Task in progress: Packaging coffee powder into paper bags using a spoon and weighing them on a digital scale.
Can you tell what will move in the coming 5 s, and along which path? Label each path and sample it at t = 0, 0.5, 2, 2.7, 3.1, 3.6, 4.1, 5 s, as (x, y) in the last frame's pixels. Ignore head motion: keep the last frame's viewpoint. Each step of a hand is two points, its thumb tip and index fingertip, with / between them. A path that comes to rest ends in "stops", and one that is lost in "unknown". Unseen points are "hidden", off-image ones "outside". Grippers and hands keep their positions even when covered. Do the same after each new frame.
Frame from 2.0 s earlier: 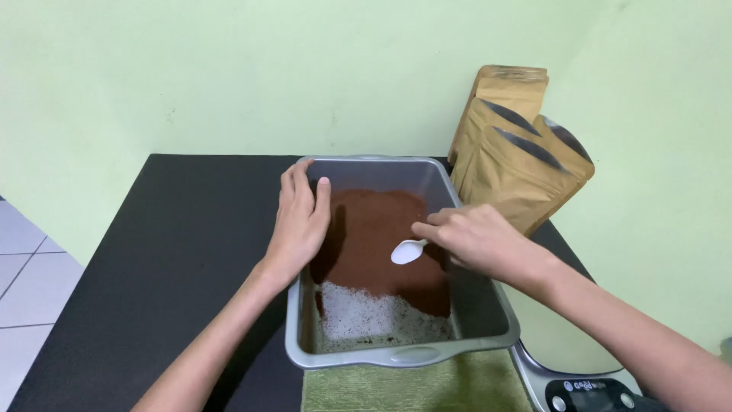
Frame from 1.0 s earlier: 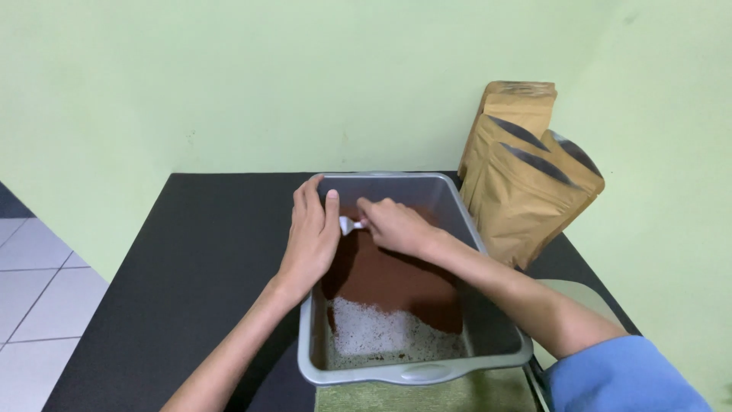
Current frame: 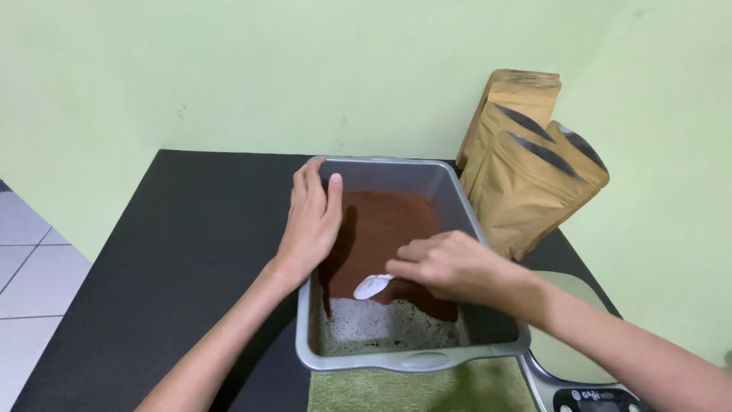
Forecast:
white plastic spoon: (383, 280) (416, 199) (410, 216) (415, 223) (364, 238) (407, 258) (391, 257) (362, 255)
right hand: (411, 262)/(394, 267) (438, 196)/(425, 190) (436, 219)/(417, 205) (426, 231)/(423, 217) (383, 237)/(366, 229) (437, 245)/(424, 250) (444, 208)/(442, 216) (385, 241)/(373, 242)

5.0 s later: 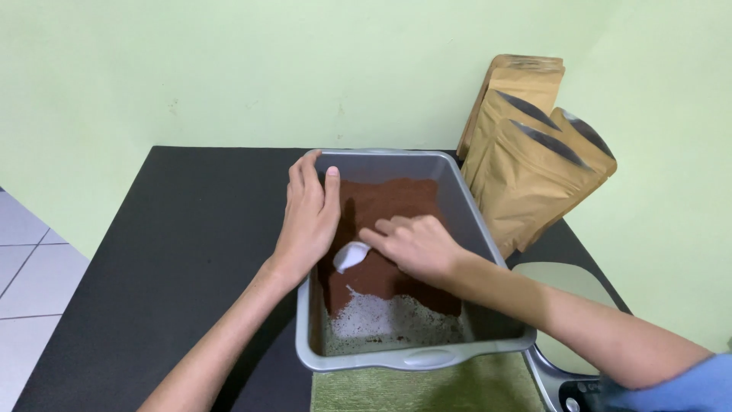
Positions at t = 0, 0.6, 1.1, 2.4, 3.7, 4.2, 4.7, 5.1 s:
white plastic spoon: (361, 248) (391, 198) (372, 220) (443, 251) (515, 377) (444, 255) (456, 216) (440, 220)
brown paper zip pouch: (531, 183) (531, 183) (531, 183) (531, 183) (442, 163) (276, 99) (279, 109) (312, 123)
left hand: (330, 169)/(321, 153) (327, 168)/(319, 154) (328, 166)/(318, 153) (347, 216)/(337, 184) (512, 294)/(367, 97) (318, 139)/(210, 37) (313, 147)/(239, 57) (336, 163)/(277, 82)
right hand: (384, 235)/(373, 236) (407, 209)/(398, 180) (389, 219)/(386, 213) (465, 259)/(464, 223) (556, 172)/(562, 168) (460, 253)/(472, 243) (498, 222)/(492, 223) (461, 227)/(461, 226)

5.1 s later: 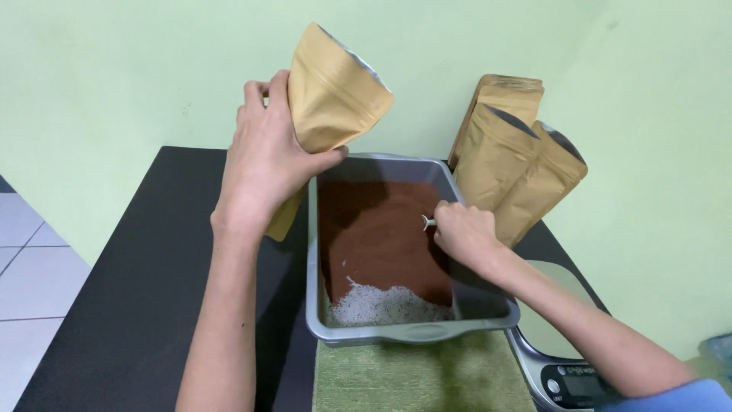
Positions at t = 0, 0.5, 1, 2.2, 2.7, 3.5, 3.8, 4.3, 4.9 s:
white plastic spoon: (431, 222) (412, 221) (419, 203) (433, 122) (433, 230) (409, 214) (452, 186) (473, 130) (491, 139)
brown paper zip pouch: (320, 124) (323, 148) (358, 123) (386, 173) (365, 137) (371, 154) (377, 174) (394, 185) (375, 165)
left hand: (343, 156)/(294, 84) (349, 178)/(309, 112) (397, 131)/(326, 75) (412, 195)/(377, 136) (394, 158)/(338, 102) (399, 175)/(346, 118) (403, 190)/(360, 140) (417, 208)/(384, 156) (401, 183)/(355, 130)
right hand: (451, 226)/(451, 226) (425, 220)/(424, 230) (445, 202)/(436, 213) (470, 126)/(464, 135) (448, 243)/(454, 236) (431, 216)/(428, 221) (481, 189)/(481, 202) (510, 125)/(539, 149) (536, 156)/(534, 146)

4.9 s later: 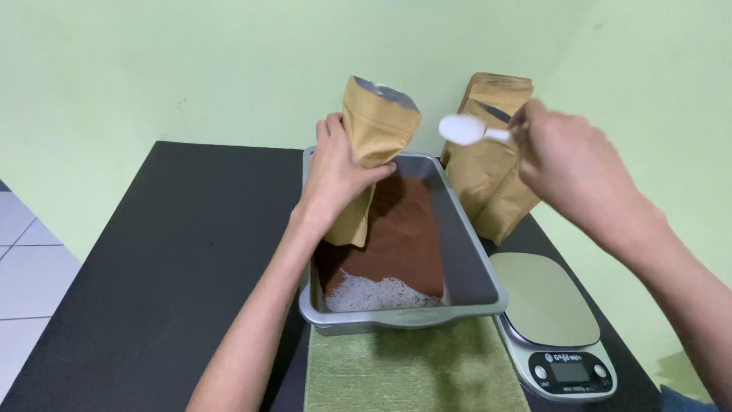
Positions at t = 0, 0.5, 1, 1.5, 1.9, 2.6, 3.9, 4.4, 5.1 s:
white plastic spoon: (480, 132) (403, 229) (397, 207) (478, 134) (452, 133) (417, 253) (482, 119) (437, 123) (422, 161)
brown paper zip pouch: (368, 158) (360, 132) (359, 140) (380, 171) (393, 179) (357, 129) (383, 170) (387, 175) (356, 131)
left hand: (394, 173)/(349, 122) (386, 149)/(330, 92) (386, 155)/(331, 99) (406, 186)/(366, 137) (416, 201)/(383, 144) (385, 145)/(328, 89) (406, 183)/(367, 133) (411, 196)/(376, 137) (385, 145)/(326, 89)
right hand: (522, 145)/(521, 137) (414, 228)/(415, 220) (411, 202)/(413, 205) (511, 141)/(507, 140) (477, 123)/(480, 127) (434, 256)/(435, 251) (511, 119)/(513, 134) (459, 124)/(464, 126) (430, 227)/(431, 217)

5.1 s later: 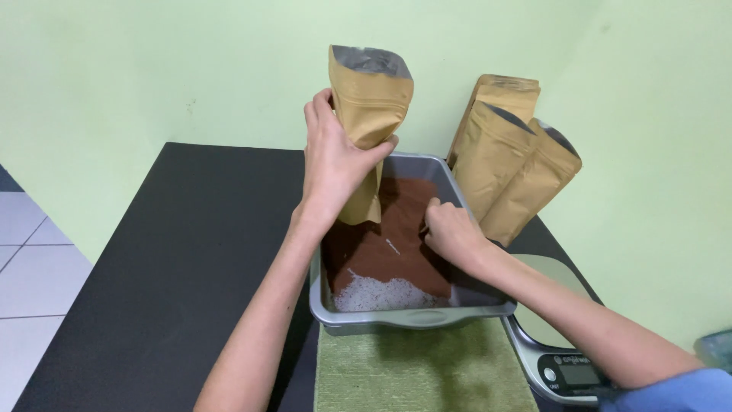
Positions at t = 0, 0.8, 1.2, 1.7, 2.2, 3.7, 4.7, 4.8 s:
white plastic spoon: (432, 163) (420, 190) (482, 127) (443, 128) (439, 233) (485, 116) (429, 247) (419, 241)
brown paper zip pouch: (367, 133) (370, 151) (386, 169) (396, 177) (358, 129) (387, 172) (361, 129) (360, 129)
left hand: (396, 146)/(338, 91) (400, 164)/(349, 112) (410, 184)/(371, 132) (424, 193)/(390, 145) (385, 144)/(329, 92) (412, 184)/(372, 136) (388, 139)/(333, 93) (387, 144)/(331, 91)
right hand: (438, 228)/(439, 219) (440, 187)/(438, 192) (517, 129)/(510, 133) (483, 132)/(463, 133) (450, 234)/(461, 233) (527, 125)/(513, 128) (450, 245)/(452, 245) (436, 248)/(438, 236)

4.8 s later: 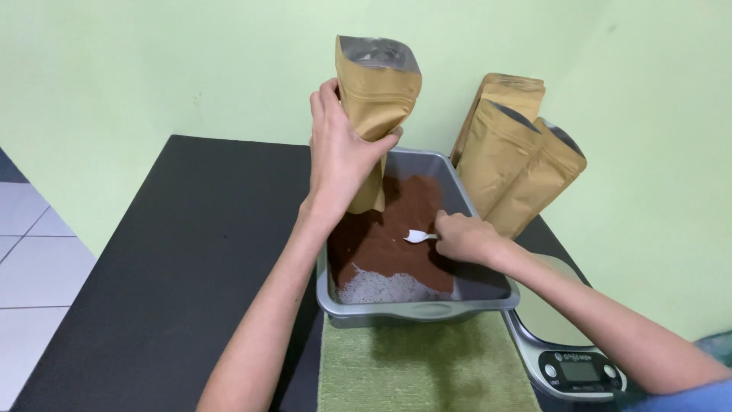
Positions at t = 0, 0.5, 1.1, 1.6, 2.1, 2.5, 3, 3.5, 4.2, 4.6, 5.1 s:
white plastic spoon: (426, 236) (393, 210) (451, 168) (475, 125) (496, 125) (426, 222) (400, 202) (452, 149) (450, 108) (439, 233) (394, 208)
brown paper zip pouch: (373, 122) (377, 134) (383, 153) (404, 176) (379, 143) (372, 127) (378, 137) (381, 158) (398, 170) (365, 127) (373, 130)
left hand: (399, 138)/(345, 84) (403, 147)/(353, 95) (407, 169)/(365, 117) (429, 195)/(397, 139) (401, 156)/(356, 110) (397, 142)/(344, 87) (402, 152)/(353, 100) (402, 173)/(362, 126) (423, 183)/(384, 139) (393, 141)/(338, 89) (398, 143)/(345, 90)
right hand: (442, 243)/(444, 232) (399, 213)/(397, 212) (477, 173)/(472, 174) (503, 123)/(498, 134) (528, 140)/(524, 140) (432, 233)/(440, 218) (410, 205)/(409, 204) (481, 153)/(473, 155) (513, 104)/(492, 113) (452, 244)/(459, 234) (402, 210)/(403, 208)

